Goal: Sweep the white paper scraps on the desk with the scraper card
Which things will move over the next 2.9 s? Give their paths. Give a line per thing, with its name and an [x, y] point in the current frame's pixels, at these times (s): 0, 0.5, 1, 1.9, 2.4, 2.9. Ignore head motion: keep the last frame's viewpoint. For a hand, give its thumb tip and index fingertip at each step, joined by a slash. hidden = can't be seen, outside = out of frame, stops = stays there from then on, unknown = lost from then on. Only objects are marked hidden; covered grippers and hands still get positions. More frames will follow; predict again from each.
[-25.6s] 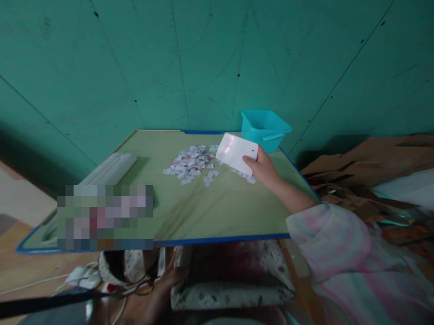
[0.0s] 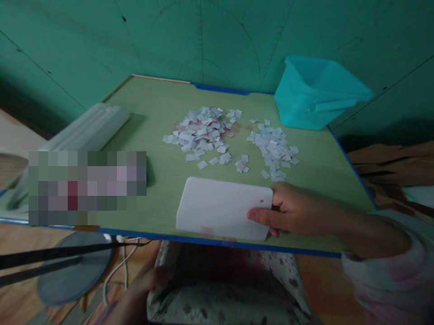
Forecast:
white scraper card: [224, 209] [223, 221] [289, 109] [285, 151] [287, 150] [283, 155]
small bunch of white paper scraps: [242, 164] [242, 164] [242, 164] [240, 172] [240, 171] [238, 178]
right hand: [247, 216]/[261, 230] [250, 228]/[265, 238] [296, 133]/[286, 129] [296, 142]/[292, 145] [297, 145]/[290, 149] [292, 150]/[286, 149]

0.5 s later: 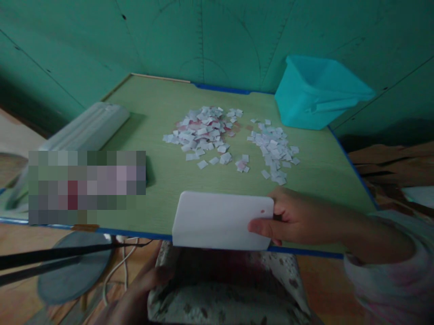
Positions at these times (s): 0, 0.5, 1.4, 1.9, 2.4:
white scraper card: [223, 221] [291, 109] [286, 151] [287, 150] [284, 155]
small bunch of white paper scraps: [242, 163] [242, 163] [240, 172] [241, 171] [239, 178]
right hand: [251, 229]/[265, 239] [297, 133]/[287, 129] [297, 142]/[293, 145] [298, 145]/[291, 149] [293, 150]/[287, 149]

